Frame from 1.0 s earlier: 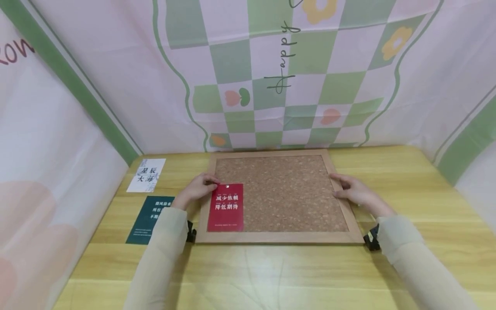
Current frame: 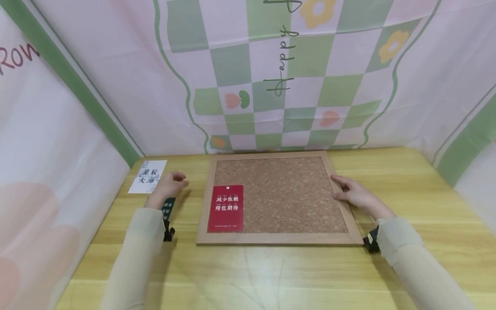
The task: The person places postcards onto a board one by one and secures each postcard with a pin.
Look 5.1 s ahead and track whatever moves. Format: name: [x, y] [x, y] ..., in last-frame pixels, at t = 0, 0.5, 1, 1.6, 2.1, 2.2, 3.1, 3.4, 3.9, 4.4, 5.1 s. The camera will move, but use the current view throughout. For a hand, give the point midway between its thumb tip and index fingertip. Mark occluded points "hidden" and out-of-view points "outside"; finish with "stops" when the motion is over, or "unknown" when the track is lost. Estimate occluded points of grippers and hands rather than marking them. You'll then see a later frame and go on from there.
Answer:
dark green postcard: [166, 210] [166, 210] [166, 210] [154, 220] [154, 219] [153, 219] [152, 220] [152, 220] [157, 219] [164, 214] [176, 196]
left hand: [197, 179] [177, 190] [168, 197] [169, 198] [169, 197] [168, 198] [167, 200] [167, 200] [169, 193] [174, 183] [174, 165]

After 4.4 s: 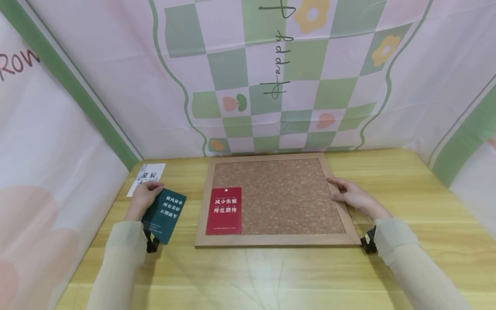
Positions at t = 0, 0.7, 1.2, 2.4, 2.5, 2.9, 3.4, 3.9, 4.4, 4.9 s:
dark green postcard: [162, 214] [173, 196] [189, 182] [246, 192] [249, 193] [258, 198] [266, 202] [269, 204] [270, 207] [271, 209]
left hand: [173, 186] [172, 168] [177, 164] [240, 168] [244, 169] [256, 176] [265, 181] [266, 183] [268, 188] [269, 189]

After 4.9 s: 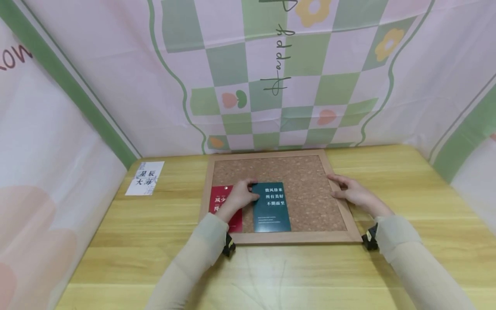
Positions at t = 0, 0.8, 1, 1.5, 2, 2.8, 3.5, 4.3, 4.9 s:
right hand: [338, 183] [339, 183] [338, 183] [338, 183] [339, 183] [343, 181] [359, 184] [366, 196] [362, 204]

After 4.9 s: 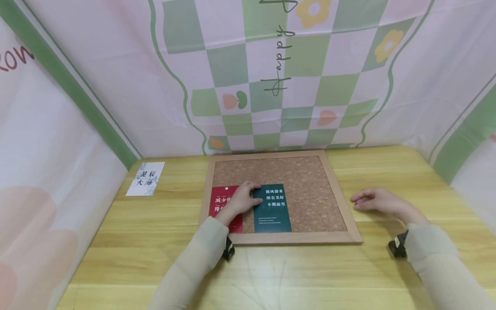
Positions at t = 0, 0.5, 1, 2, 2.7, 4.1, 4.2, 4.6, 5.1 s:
small metal pin: [356, 204] [356, 204] [354, 203] [353, 176] [330, 168] [288, 174] [285, 174] [277, 178] [271, 182]
right hand: [363, 204] [364, 206] [363, 206] [362, 177] [340, 166] [299, 173] [296, 173] [287, 177] [282, 181]

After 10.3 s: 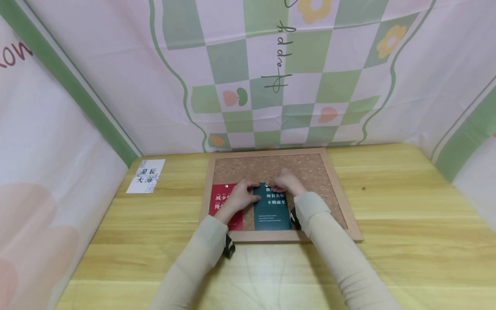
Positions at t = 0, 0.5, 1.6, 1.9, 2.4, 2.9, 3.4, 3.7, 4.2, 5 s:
right hand: [280, 184] [280, 185] [280, 186] [280, 186] [280, 186] [279, 186] [279, 185] [279, 183] [289, 172] [337, 167]

